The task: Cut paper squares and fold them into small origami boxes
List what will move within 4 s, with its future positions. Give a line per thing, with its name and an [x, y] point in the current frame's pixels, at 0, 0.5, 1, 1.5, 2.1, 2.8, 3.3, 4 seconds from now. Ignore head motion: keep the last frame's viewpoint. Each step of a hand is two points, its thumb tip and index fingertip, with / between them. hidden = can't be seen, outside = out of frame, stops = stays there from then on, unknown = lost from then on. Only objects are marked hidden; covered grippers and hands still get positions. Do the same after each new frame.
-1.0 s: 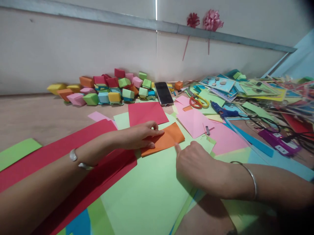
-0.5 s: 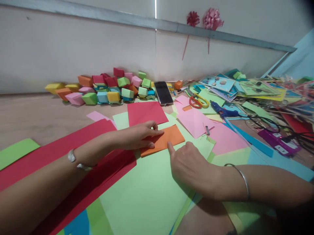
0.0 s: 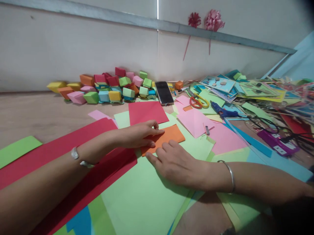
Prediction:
orange origami paper square: [164, 139] [164, 139] [164, 140] [163, 138] [161, 140] [164, 129] [160, 139] [156, 136]
left hand: [155, 143]/[165, 134] [156, 140]/[165, 135] [155, 143]/[165, 134] [162, 152]/[163, 133] [166, 137]/[166, 128] [156, 125]/[156, 130] [136, 141]/[145, 148] [148, 158]/[145, 164]
right hand: [156, 158]/[155, 157] [147, 167]/[138, 164] [178, 158]/[178, 164] [189, 150]/[188, 156] [187, 150]/[186, 156] [180, 121]/[167, 112] [164, 157]/[165, 164] [168, 147]/[173, 152]

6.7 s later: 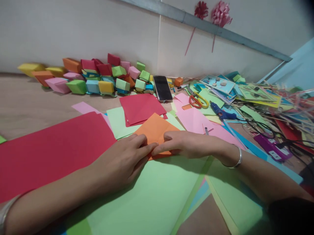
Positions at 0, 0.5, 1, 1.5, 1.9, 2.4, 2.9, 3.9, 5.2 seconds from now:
orange origami paper square: [155, 135] [157, 137] [156, 137] [156, 138] [158, 134] [149, 127] [152, 134] [153, 132] [155, 130]
left hand: [149, 154]/[154, 154] [149, 154]/[157, 149] [144, 155]/[162, 154] [137, 170]/[141, 176] [158, 183]/[163, 162] [148, 166]/[148, 147] [146, 174]/[154, 159] [151, 176]/[158, 158] [164, 167]/[166, 148]
right hand: [169, 151]/[162, 159] [176, 153]/[169, 161] [180, 155]/[176, 158] [183, 150]/[174, 157] [176, 125]/[166, 125] [167, 132]/[165, 134] [163, 145]/[171, 142] [158, 142]/[166, 137] [172, 139]/[175, 128]

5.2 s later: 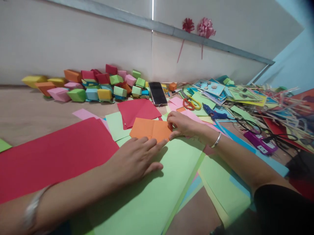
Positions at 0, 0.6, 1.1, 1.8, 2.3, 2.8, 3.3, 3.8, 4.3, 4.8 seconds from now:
left hand: [161, 164]/[162, 148] [146, 171]/[155, 156] [151, 164]/[151, 161] [147, 157]/[146, 162] [144, 160]/[142, 164] [147, 165]/[147, 165] [149, 163]/[147, 160] [149, 152]/[146, 159] [151, 154]/[153, 155] [149, 154]/[158, 151]
right hand: [168, 140]/[171, 130] [168, 139]/[170, 130] [166, 124]/[166, 123] [166, 127]/[161, 129] [166, 143]/[166, 145] [158, 135]/[163, 137] [157, 136]/[161, 135] [156, 136]/[160, 135] [157, 136]/[160, 133] [155, 143]/[162, 133]

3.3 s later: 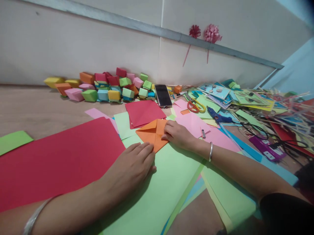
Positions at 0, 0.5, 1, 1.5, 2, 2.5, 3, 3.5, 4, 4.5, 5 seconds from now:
orange origami paper square: [155, 134] [155, 133] [155, 132] [156, 131] [157, 131] [156, 131] [157, 131] [151, 129] [149, 130] [152, 131] [153, 131]
left hand: [153, 162]/[151, 159] [153, 152]/[150, 158] [155, 154]/[157, 154] [153, 153]/[162, 151] [159, 154]/[162, 151] [158, 161]/[163, 152] [159, 157]/[157, 157] [144, 146]/[148, 150] [145, 149]/[149, 149] [143, 149]/[146, 152] [142, 155]/[146, 158]
right hand: [160, 136]/[165, 135] [160, 136]/[164, 135] [161, 136]/[164, 134] [159, 143]/[166, 133] [172, 136]/[175, 131] [172, 136]/[174, 132] [172, 136]/[174, 132] [175, 123]/[165, 119] [169, 136]/[164, 137] [168, 136]/[167, 138] [165, 134]/[170, 135]

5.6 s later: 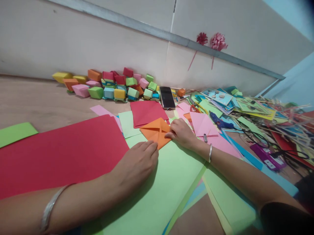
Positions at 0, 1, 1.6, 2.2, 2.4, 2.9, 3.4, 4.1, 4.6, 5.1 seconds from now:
left hand: [148, 157]/[153, 159] [157, 154]/[161, 147] [158, 154]/[160, 149] [160, 156]/[162, 149] [158, 157]/[160, 150] [157, 151]/[154, 155] [153, 146]/[151, 150] [149, 132]/[150, 136] [152, 132]/[151, 127] [155, 136]/[155, 120]
right hand: [163, 135]/[171, 134] [162, 134]/[171, 133] [171, 135]/[178, 128] [171, 136]/[178, 131] [171, 136]/[177, 131] [172, 135]/[172, 136] [175, 140]/[175, 146] [168, 133]/[169, 136] [168, 133]/[168, 136] [168, 132]/[170, 135]

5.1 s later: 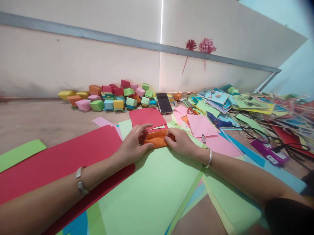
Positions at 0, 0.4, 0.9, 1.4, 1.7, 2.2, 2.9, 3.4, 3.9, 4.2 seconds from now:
orange origami paper square: [156, 139] [156, 135] [157, 133] [158, 132] [154, 128] [156, 128] [158, 127] [158, 129] [158, 131] [158, 132]
left hand: [153, 142]/[153, 126] [153, 138]/[151, 124] [152, 135]/[148, 124] [155, 133]/[153, 127] [155, 133]/[150, 128] [157, 136]/[154, 127] [157, 136]/[155, 130] [157, 137]/[154, 131] [157, 136]/[154, 133] [154, 135]/[153, 132]
right hand: [167, 137]/[169, 139] [165, 132]/[170, 127] [165, 133]/[164, 120] [166, 134]/[167, 123] [166, 133]/[166, 120] [163, 134]/[167, 139] [166, 129]/[173, 130] [165, 130]/[166, 125] [165, 133]/[164, 130] [167, 134]/[164, 129]

